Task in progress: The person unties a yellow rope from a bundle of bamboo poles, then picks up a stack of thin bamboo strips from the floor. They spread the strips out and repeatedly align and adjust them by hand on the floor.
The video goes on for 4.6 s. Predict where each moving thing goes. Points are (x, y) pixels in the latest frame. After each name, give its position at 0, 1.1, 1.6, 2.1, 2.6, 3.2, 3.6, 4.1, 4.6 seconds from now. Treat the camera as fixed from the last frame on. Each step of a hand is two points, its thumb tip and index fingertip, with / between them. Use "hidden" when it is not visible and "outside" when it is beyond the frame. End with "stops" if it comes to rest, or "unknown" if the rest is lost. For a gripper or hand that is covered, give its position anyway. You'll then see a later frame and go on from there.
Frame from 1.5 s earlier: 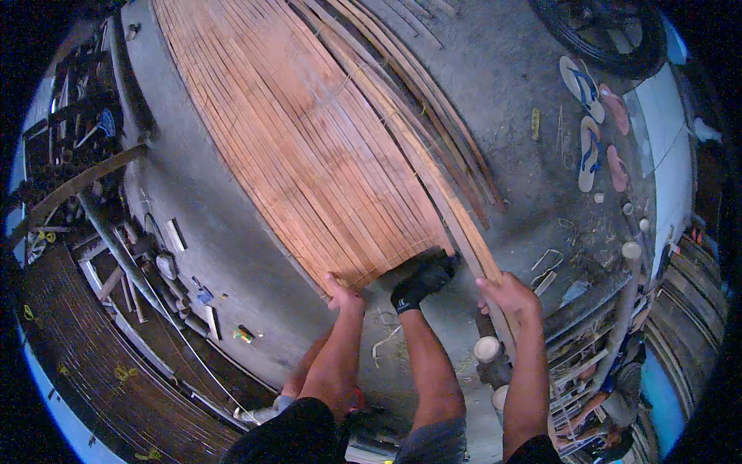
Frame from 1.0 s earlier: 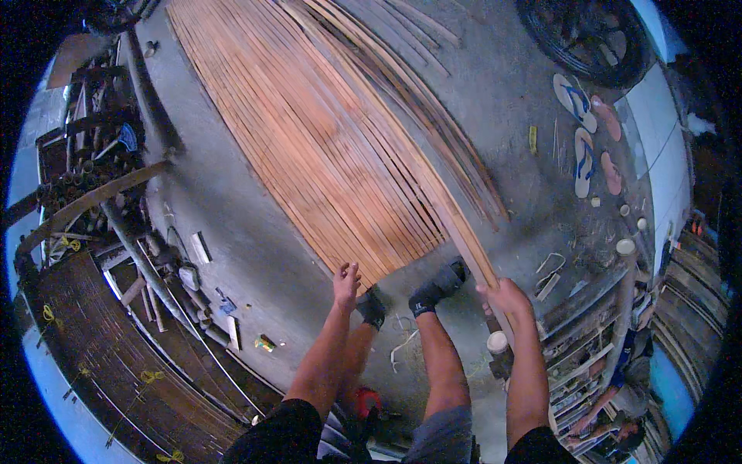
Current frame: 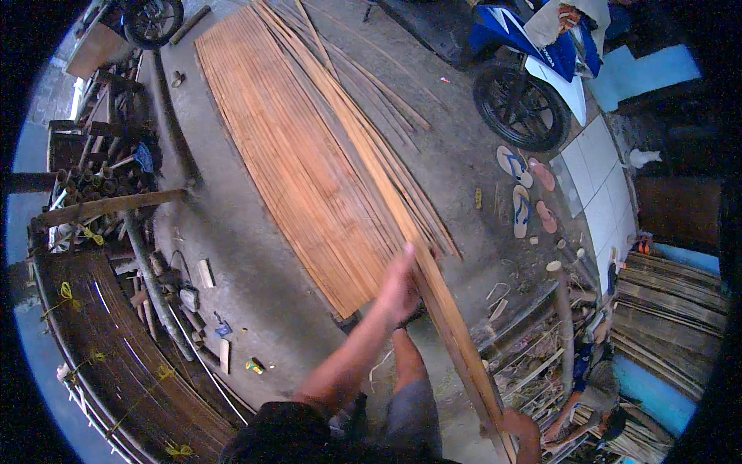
bundle of long bamboo strips: (385, 186) (353, 163) (342, 147) (334, 137) (335, 134) (327, 129) stops
bunch of thin bamboo offcuts: (371, 88) (371, 88) (371, 88) (371, 88) (357, 84) (337, 78) (323, 74) (335, 81) (334, 79)
stack of bamboo strips: (392, 160) (384, 156) (355, 158) hidden hidden hidden hidden hidden hidden
left hand: (407, 249)/(426, 251) (373, 189)/(373, 192) (374, 184)/(363, 186) (370, 188)/(361, 187) stops
right hand: (481, 420)/(487, 419) (410, 213)/(429, 196) (387, 231)/(391, 225) (381, 145)/(394, 133) (369, 135)/(392, 114) (357, 143)/(374, 120) (356, 140)/(368, 124) (366, 132)/(378, 124) (363, 130)/(378, 119)

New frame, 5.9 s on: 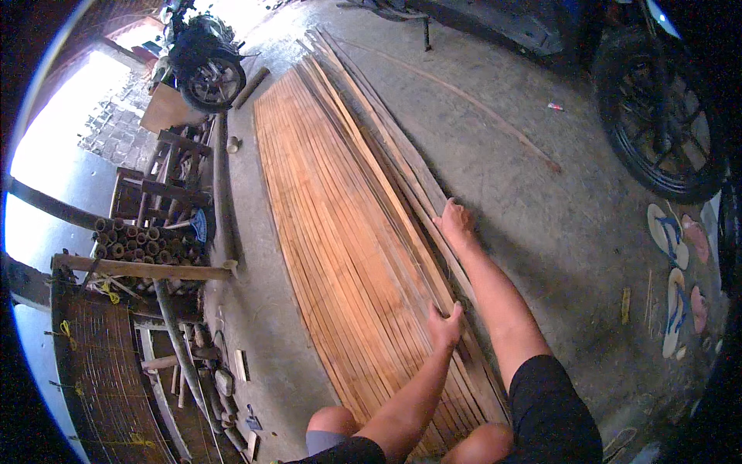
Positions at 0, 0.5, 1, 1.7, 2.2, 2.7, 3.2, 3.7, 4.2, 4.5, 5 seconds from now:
bundle of long bamboo strips: (390, 200) (392, 196) (388, 195) (389, 200) (394, 218) (439, 225) (492, 310) (439, 277) (439, 277) (439, 277) (468, 286)
bunch of thin bamboo offcuts: (388, 130) (391, 122) (463, 69) (524, 161) stops
mat of aligned bamboo slats: (332, 230) (332, 230) (332, 230) (332, 230) (332, 230) (332, 230) (332, 230) (332, 230) (344, 285) (358, 290) (352, 276)
left hand: (459, 302)/(443, 300) (461, 301)/(444, 299) (461, 301)/(445, 299) (462, 301)/(447, 299) (462, 290)/(443, 287) (464, 274)/(445, 253) (451, 357)/(441, 331) (443, 360)/(430, 336) (366, 401)/(340, 399) (345, 388)/(327, 384) (422, 373)/(419, 356)
right hand: (434, 220)/(452, 200) (443, 210)/(455, 186) (555, 165)/(560, 152) (518, 224)/(532, 192) (481, 407)/(509, 379) (533, 364)/(548, 344) (546, 403)/(566, 387) (481, 429)/(489, 400) (485, 430)/(477, 409) (468, 420)/(465, 397) (513, 376)/(528, 361)

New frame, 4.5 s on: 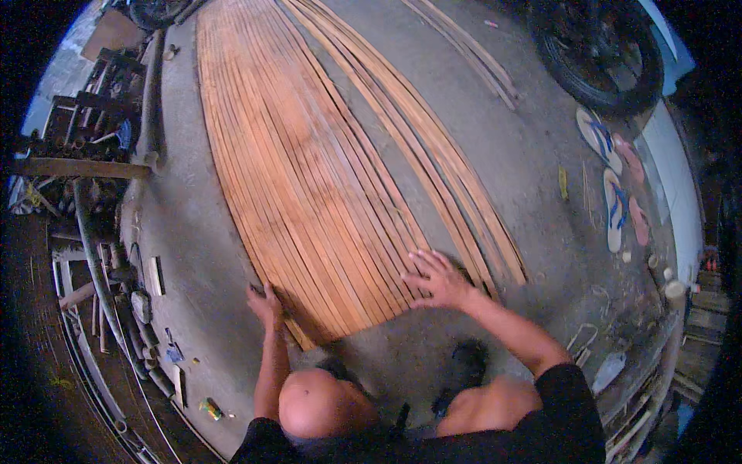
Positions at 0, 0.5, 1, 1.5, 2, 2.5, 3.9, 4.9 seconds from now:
bundle of long bamboo strips: (400, 104) (403, 105) (396, 89) (408, 88) (447, 81) (467, 89) stops
mat of aligned bamboo slats: (290, 139) (284, 121) stops
long bamboo strip: hidden hidden hidden hidden hidden (474, 88) (454, 93) (447, 96)
left hand: (268, 282)/(249, 282) (357, 233)/(353, 216) (417, 200)/(411, 200) (437, 197)/(418, 196) (440, 190)/(433, 189) (425, 181)/(427, 182) (461, 217)/(446, 187) (463, 216)/(438, 188)
right hand: (414, 302)/(408, 272) (458, 249)/(472, 236) (472, 236)/(490, 212) (493, 232)/(503, 218) (518, 223)/(535, 207) (500, 238)/(498, 237) (488, 241)/(494, 232) (489, 242)/(487, 229)

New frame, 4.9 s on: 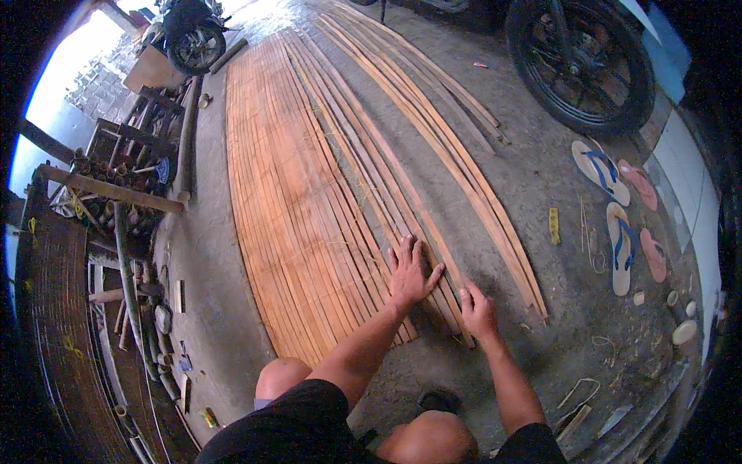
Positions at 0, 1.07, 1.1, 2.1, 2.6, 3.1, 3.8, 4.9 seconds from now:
long bamboo strip: hidden (429, 142) (425, 138) (395, 150) stops
left hand: (441, 266)/(417, 239) (452, 270)/(432, 239) (453, 270)/(431, 237) (447, 265)/(427, 239) (445, 267)/(430, 239) (433, 259)/(419, 239) (430, 257)/(415, 241) (449, 265)/(437, 240)
right hand: (464, 291)/(464, 278) (506, 268)/(518, 264) (506, 267)/(518, 263) (462, 282)/(464, 266) (456, 280)/(458, 266) (455, 290)/(456, 274) (458, 294)/(461, 279) (470, 283)/(473, 276)

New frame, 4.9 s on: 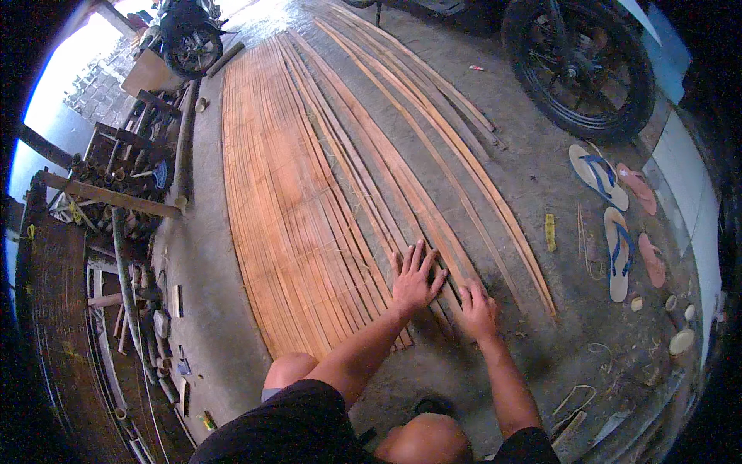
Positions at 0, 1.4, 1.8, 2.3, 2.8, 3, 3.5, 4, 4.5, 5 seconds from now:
long bamboo strip: (431, 148) (410, 152) (402, 150) (398, 150) (407, 173) (411, 168) (399, 156) stops
narrow bamboo strip: hidden (453, 139) (453, 139) (453, 139) (453, 139) (453, 139) (468, 149) (421, 151) (416, 153) (422, 152)
left hand: (445, 272)/(433, 247) (456, 262)/(438, 231) (456, 264)/(441, 234) (456, 265)/(438, 237) (456, 266)/(450, 238) stops
right hand: (465, 290)/(469, 283) (483, 274)/(483, 264) (475, 269)/(475, 259) (471, 280)/(473, 265) (475, 285)/(475, 267) (474, 286)/(473, 269) (522, 270)/(531, 260) (492, 281)/(491, 272) (476, 280)/(477, 269) (480, 269)/(480, 259)

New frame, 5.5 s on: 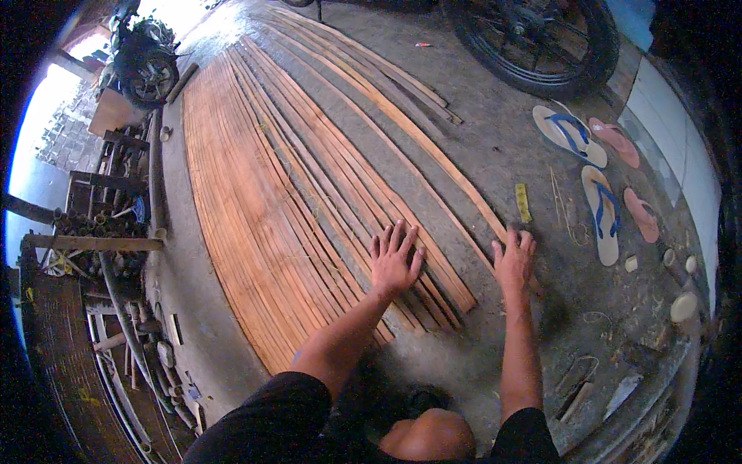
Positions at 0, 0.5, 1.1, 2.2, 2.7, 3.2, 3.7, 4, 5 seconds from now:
wide bamboo strip: (408, 125) (397, 127) (364, 141) (357, 150) (312, 169) (313, 170) (305, 175) (306, 175) (326, 176)
left hand: (422, 252)/(415, 227) (423, 251)/(416, 226) (422, 252)/(414, 227) (423, 252)/(416, 227) (396, 254)/(383, 228) (385, 265)/(371, 240) (383, 265)/(371, 244) (375, 263)/(359, 243) (386, 265)/(382, 244)
right hand: (497, 243)/(506, 230) (491, 248)/(499, 246) (458, 256)/(458, 240) (444, 255)/(444, 237) (411, 282)/(409, 262) (410, 272)/(403, 252) (405, 291)/(399, 273) (401, 289)/(397, 272) (415, 290)/(413, 280)

